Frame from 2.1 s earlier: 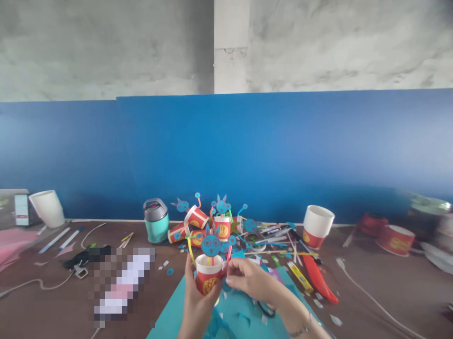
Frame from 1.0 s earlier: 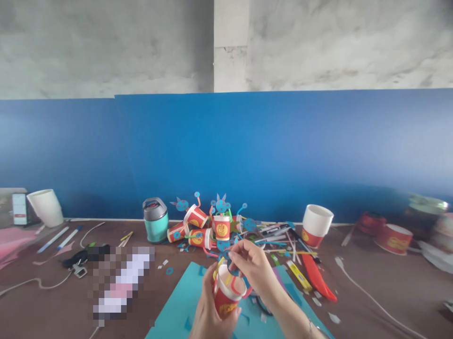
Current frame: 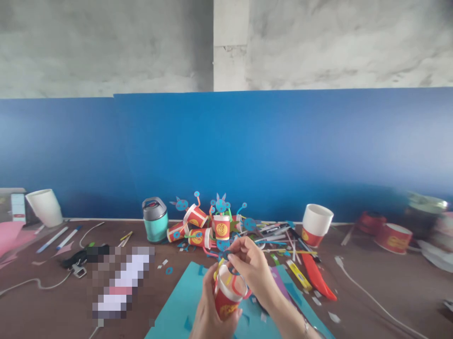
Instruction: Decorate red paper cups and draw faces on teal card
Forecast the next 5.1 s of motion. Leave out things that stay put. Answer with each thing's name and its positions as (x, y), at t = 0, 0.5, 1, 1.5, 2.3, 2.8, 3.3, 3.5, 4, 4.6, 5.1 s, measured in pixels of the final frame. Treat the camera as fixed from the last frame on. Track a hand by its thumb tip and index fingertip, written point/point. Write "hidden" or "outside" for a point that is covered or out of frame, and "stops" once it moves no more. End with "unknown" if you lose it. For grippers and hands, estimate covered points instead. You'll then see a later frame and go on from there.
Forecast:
red paper cup with teal face and straw arms: (229, 295) (231, 298) (223, 288) (212, 265) (231, 283) (230, 280) (228, 274) (231, 282) (234, 285) (236, 286) (234, 290)
left hand: (229, 308)/(216, 266) (231, 313)/(218, 269) (228, 297)/(211, 261) (221, 269)/(200, 250) (221, 256)/(218, 257) (214, 255)/(215, 244) (227, 263)/(219, 243) (232, 268)/(226, 249) (227, 268)/(227, 256) (222, 261)/(218, 250) (221, 259)/(224, 257)
right hand: (227, 254)/(233, 252) (229, 256)/(236, 254) (233, 255)/(227, 241) (229, 275)/(232, 251) (234, 313)/(222, 272) (226, 304)/(223, 265) (247, 271)/(240, 252) (246, 271)/(238, 253) (247, 270)/(239, 258) (252, 265)/(245, 256) (248, 268)/(241, 260)

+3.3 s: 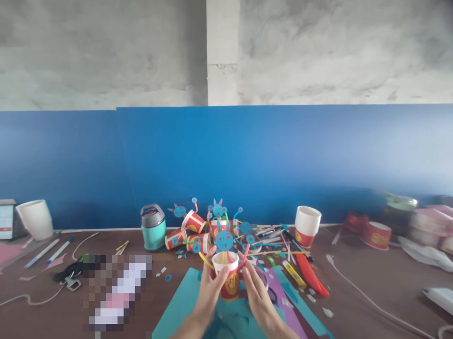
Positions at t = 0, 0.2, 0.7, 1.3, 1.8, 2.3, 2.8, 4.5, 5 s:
red paper cup with teal face and straw arms: (227, 276) (230, 284) (233, 286) (235, 286) (233, 290) (233, 291) (233, 291) hidden (183, 251)
left hand: (225, 264)/(217, 247) (231, 269)/(224, 252) (225, 269)/(225, 258) (221, 263)/(216, 254) (219, 260)/(223, 259) (226, 262)/(229, 257) (222, 263)/(228, 262) unknown
right hand: (244, 271)/(237, 254) (244, 271)/(236, 255) (245, 270)/(237, 260) (249, 264)/(242, 257) (245, 268)/(239, 261) (243, 268)/(236, 262) (242, 269)/(234, 264) (238, 273)/(232, 269) (238, 273)/(230, 272)

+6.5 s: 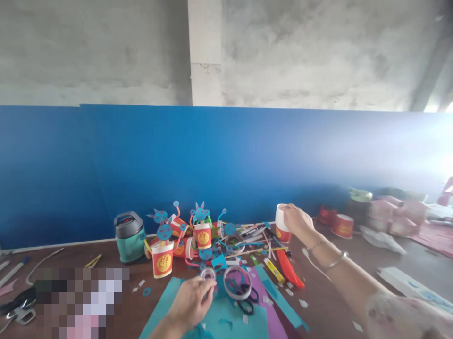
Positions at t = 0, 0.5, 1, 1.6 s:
plain red paper cup: (284, 217) (284, 207) (218, 257) (201, 267)
left hand: (210, 288)/(217, 286) (208, 286)/(215, 285) (221, 281)/(209, 250) (209, 271)/(195, 256)
right hand: (286, 213)/(277, 209) (292, 205)/(280, 199) (230, 247)/(226, 251) (239, 277)/(234, 278)

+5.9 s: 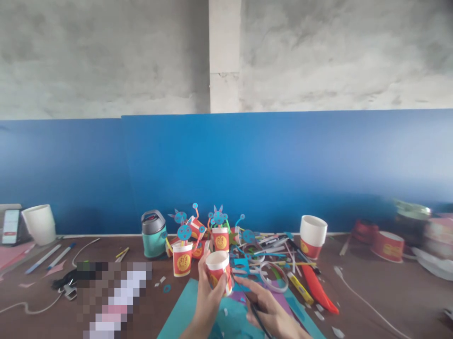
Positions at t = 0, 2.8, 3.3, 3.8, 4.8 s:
black-handled scissors: (255, 310) (254, 310) (253, 311) (252, 313) (264, 297)
left hand: (223, 271)/(208, 251) (223, 276)/(227, 274) (224, 276)/(228, 275) (224, 275)/(227, 272) (228, 281)/(234, 282)
right hand: (244, 315)/(232, 279) (253, 315)/(235, 286) (255, 318)/(236, 284) (255, 320)/(235, 284) (257, 291)/(239, 280)

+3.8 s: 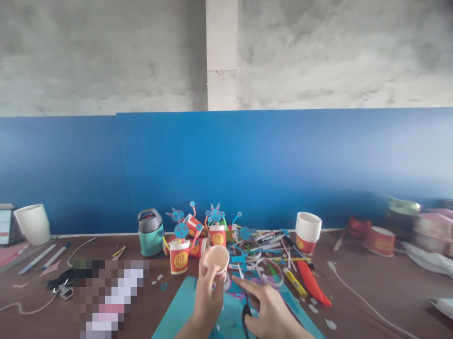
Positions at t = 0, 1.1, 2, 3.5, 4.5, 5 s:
black-handled scissors: (247, 307) (259, 292) (256, 317) stops
thin wooden stick: hidden hidden hidden (254, 287) (257, 301) (257, 302)
left hand: (220, 272)/(223, 269) (224, 277)/(230, 278) (217, 270)/(219, 268) (212, 266)/(202, 249) (215, 270)/(205, 250) (214, 269)/(207, 251)
right hand: (250, 314)/(232, 280) (252, 286)/(235, 276) unknown

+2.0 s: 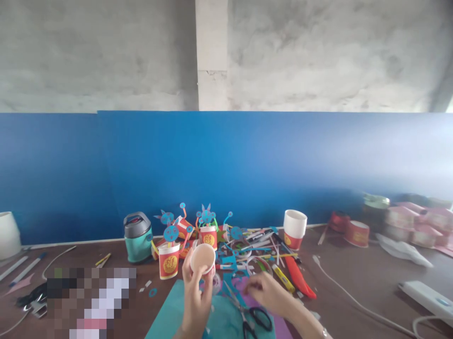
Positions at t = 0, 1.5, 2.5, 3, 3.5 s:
plain red paper cup: (202, 265) (201, 272) (203, 276) (204, 275) hidden
thin wooden stick: hidden (244, 286) (247, 300) stops
left hand: (208, 272)/(210, 270) (203, 268)/(193, 251) (206, 272)/(196, 252) (205, 271)/(197, 253) unknown

